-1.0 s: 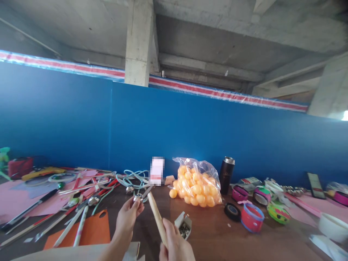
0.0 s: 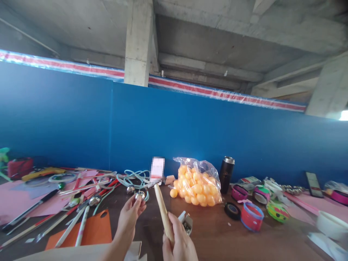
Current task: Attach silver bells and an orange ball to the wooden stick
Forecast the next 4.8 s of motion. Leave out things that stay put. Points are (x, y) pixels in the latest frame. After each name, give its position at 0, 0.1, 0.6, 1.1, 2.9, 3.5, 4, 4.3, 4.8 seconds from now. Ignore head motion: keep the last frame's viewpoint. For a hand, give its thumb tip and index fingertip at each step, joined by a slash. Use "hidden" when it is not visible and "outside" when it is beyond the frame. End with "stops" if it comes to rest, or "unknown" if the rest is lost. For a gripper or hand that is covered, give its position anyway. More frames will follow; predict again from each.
wooden-handled hammer: (163, 209) (161, 210) (158, 214) (162, 209) (152, 240) stops
silver bells and orange ball assembly: (140, 196) (140, 196) (139, 197) (142, 196) (134, 197) (146, 199) (149, 200) stops
left hand: (141, 197)/(141, 195) (142, 197)/(141, 194) (144, 197)/(141, 193) (145, 197)/(140, 192) (139, 196)/(136, 195) (149, 199)/(146, 195) (152, 200)/(149, 197) stops
right hand: (171, 238)/(169, 214) (171, 241)/(167, 215) (171, 246)/(164, 216) (171, 240)/(168, 212) unknown

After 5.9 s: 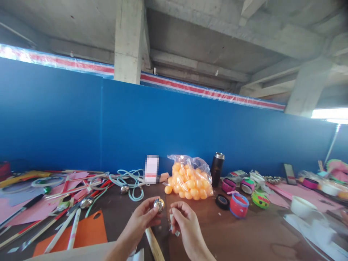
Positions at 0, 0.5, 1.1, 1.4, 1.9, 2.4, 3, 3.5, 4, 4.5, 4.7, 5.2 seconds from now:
silver bells and orange ball assembly: (159, 205) (138, 194) (138, 197) (140, 196) (141, 196) (148, 194) (154, 201) (156, 205) stops
left hand: (158, 205)/(160, 199) (140, 195)/(138, 193) (140, 195)/(139, 194) (141, 195)/(140, 194) (142, 195)/(141, 195) (147, 196)/(146, 190) (153, 203)/(154, 194) (156, 205)/(159, 198) stops
right hand: (173, 207)/(172, 208) (170, 215)/(167, 213) (164, 201)/(160, 203) (161, 205)/(159, 207) (157, 206)/(156, 204) (168, 194)/(167, 194) (163, 204)/(162, 208) (163, 205)/(164, 209) stops

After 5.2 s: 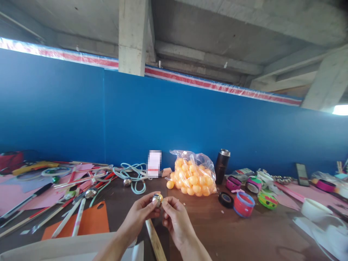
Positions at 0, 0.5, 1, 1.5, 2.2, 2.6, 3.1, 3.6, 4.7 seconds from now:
silver bells and orange ball assembly: (158, 199) (157, 200) (156, 198) (157, 199) (158, 202) (157, 201) (157, 201) (157, 200) (151, 194)
left hand: (157, 200)/(160, 193) (157, 201)/(162, 193) (156, 199)/(161, 192) (157, 200)/(161, 193) (158, 201)/(163, 195) (157, 201)/(162, 194) (157, 200)/(162, 195) (157, 201)/(162, 195) (150, 194)/(154, 188)
right hand: (164, 200)/(165, 206) (163, 200)/(165, 207) (164, 199)/(164, 201) (163, 200)/(163, 205) (164, 200)/(165, 207) (164, 200)/(165, 208) (164, 200)/(165, 208) (164, 200)/(164, 207) (161, 220)/(162, 219)

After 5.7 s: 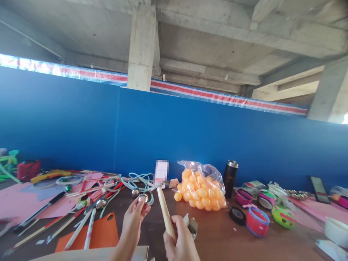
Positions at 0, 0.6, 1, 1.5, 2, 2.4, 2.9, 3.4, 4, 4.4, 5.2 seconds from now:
wooden-handled hammer: (165, 212) (166, 214) (171, 214) (170, 216) (170, 218) (168, 215) (167, 218) (166, 219) (164, 220) (164, 219) (162, 234)
right hand: (170, 236)/(168, 225) (171, 246)/(166, 228) (172, 245)/(167, 229) (172, 245)/(167, 230) (172, 245)/(167, 231) (172, 245)/(167, 230) (172, 244)/(166, 231) (171, 245)/(166, 231) (171, 247)/(164, 233) (171, 246)/(165, 232) (169, 255)/(164, 247)

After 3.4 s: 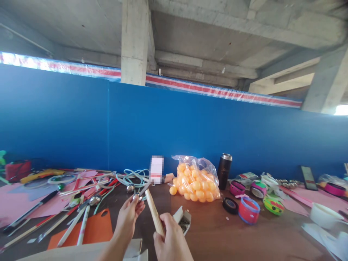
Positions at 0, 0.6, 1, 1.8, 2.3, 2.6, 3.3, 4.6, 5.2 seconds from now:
wooden-handled hammer: (154, 212) (151, 213) (151, 213) (152, 227) (147, 243) stops
silver bells and orange ball assembly: (136, 198) (135, 198) (134, 198) (135, 197) (140, 195) (141, 196) (141, 197) (143, 197) (154, 201)
left hand: (137, 197)/(137, 196) (135, 198)/(135, 197) (136, 197)/(136, 196) (139, 195)/(137, 195) (141, 195)/(140, 193) (142, 195)/(142, 194) (144, 196)/(143, 195) (145, 196)/(144, 194) (152, 200)/(154, 193)
right hand: (164, 236)/(159, 224) (164, 238)/(157, 225) (164, 237)/(158, 225) (163, 245)/(158, 238) (163, 227)/(161, 235) (188, 206)/(188, 216) (185, 220)/(182, 222) (187, 213)/(186, 217) (175, 205)/(176, 208)

